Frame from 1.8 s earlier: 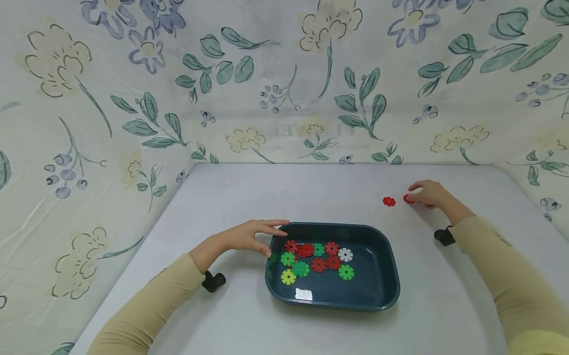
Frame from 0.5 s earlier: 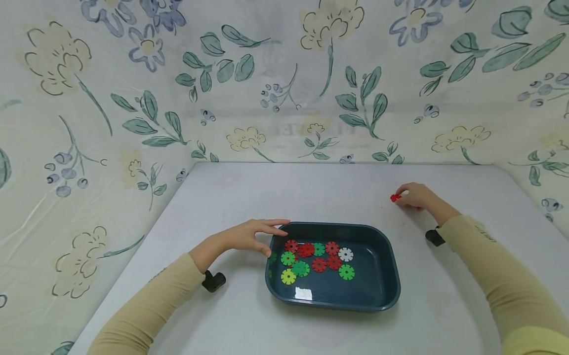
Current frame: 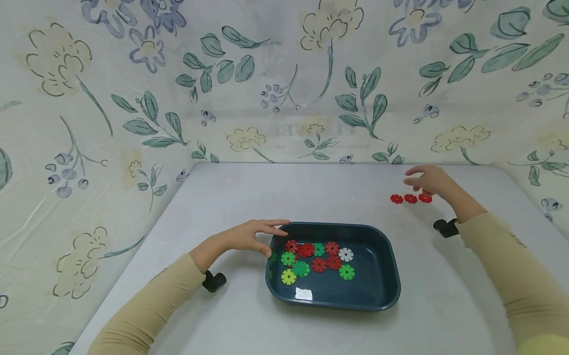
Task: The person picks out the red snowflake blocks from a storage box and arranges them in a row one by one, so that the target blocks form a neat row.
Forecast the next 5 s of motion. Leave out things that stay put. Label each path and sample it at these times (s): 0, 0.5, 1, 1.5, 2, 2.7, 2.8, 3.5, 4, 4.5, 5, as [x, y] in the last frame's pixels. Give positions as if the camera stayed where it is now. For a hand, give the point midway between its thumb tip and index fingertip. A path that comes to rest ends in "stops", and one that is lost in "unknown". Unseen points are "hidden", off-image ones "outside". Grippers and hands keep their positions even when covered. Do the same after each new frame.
red snowflake block: [319, 265] [319, 265] [319, 265] [319, 265] [318, 265] [317, 264] [317, 264] [323, 239] [344, 206] [369, 184] [381, 186]
right hand: [399, 180] [369, 180] [317, 231] [312, 263] [313, 268] [311, 266] [311, 265] [316, 241] [337, 207] [363, 184] [376, 186]

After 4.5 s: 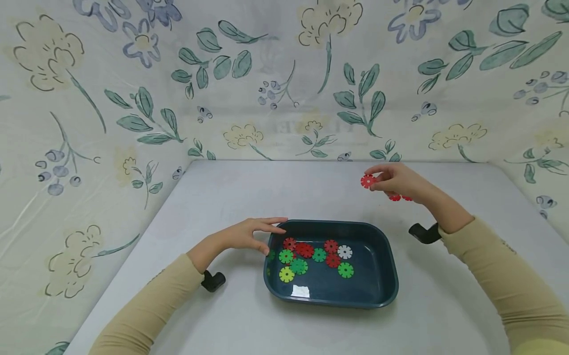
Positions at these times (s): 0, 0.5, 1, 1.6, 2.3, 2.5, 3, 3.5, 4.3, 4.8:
red snowflake block: [368, 181] [379, 184] [382, 189] [379, 197] stops
right hand: [362, 181] [374, 184] [376, 189] [376, 197] [376, 196] [376, 196] [377, 177] [354, 186] [303, 240] [300, 254]

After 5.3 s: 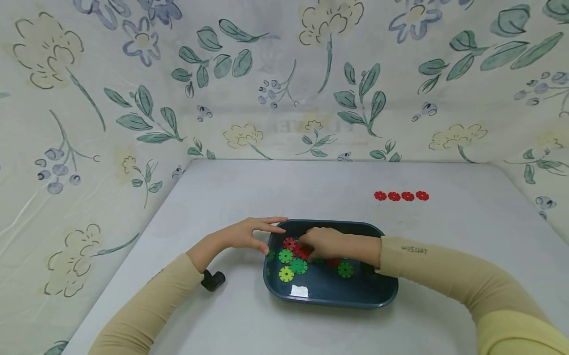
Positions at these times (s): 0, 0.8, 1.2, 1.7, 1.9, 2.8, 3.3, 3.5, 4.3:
red snowflake block: [305, 251] [305, 255] [306, 254] [307, 247] [309, 243] [340, 206] [359, 189] [363, 186] [364, 195]
right hand: [297, 257] [301, 260] [299, 259] [298, 253] [301, 248] [332, 206] [351, 188] [357, 184] [360, 192]

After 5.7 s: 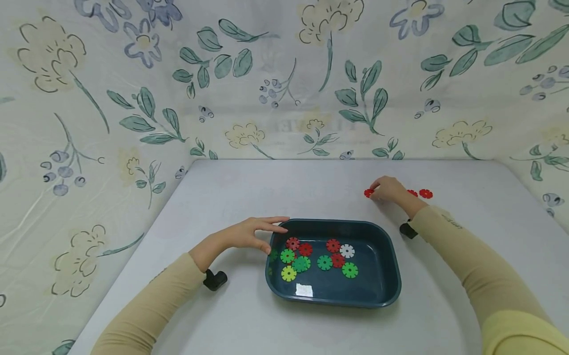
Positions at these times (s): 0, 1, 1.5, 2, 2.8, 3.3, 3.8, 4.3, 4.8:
right hand: [366, 194] [372, 171] [373, 189] [377, 241] [385, 264] stops

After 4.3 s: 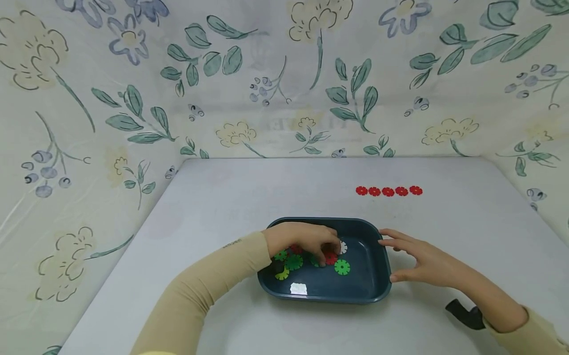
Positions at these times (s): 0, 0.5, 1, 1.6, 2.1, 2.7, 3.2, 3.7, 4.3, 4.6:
red snowflake block: [330, 258] [330, 259] [331, 259] [331, 260] [341, 231] [346, 178] [346, 164] [343, 177] [340, 185] [343, 189]
left hand: [327, 261] [327, 261] [328, 261] [330, 260] [339, 231] [343, 176] [342, 162] [339, 177] [335, 184] [334, 189]

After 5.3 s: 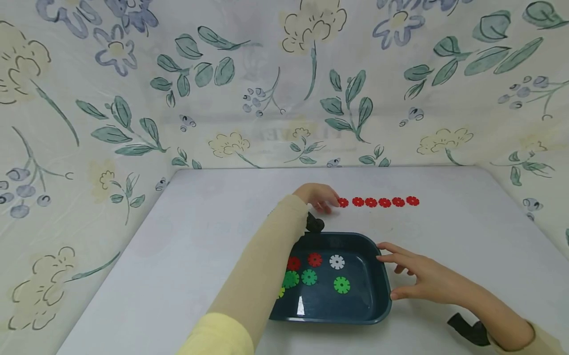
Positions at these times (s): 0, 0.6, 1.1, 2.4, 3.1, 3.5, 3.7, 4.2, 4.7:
red snowflake block: [315, 259] [315, 259] [315, 259] [315, 263] [316, 265] [317, 269] [318, 269] [327, 253] [330, 200]
left hand: [334, 204] [337, 199] [350, 206] [312, 264] [309, 267] [310, 272] [311, 272] [322, 252] [325, 200]

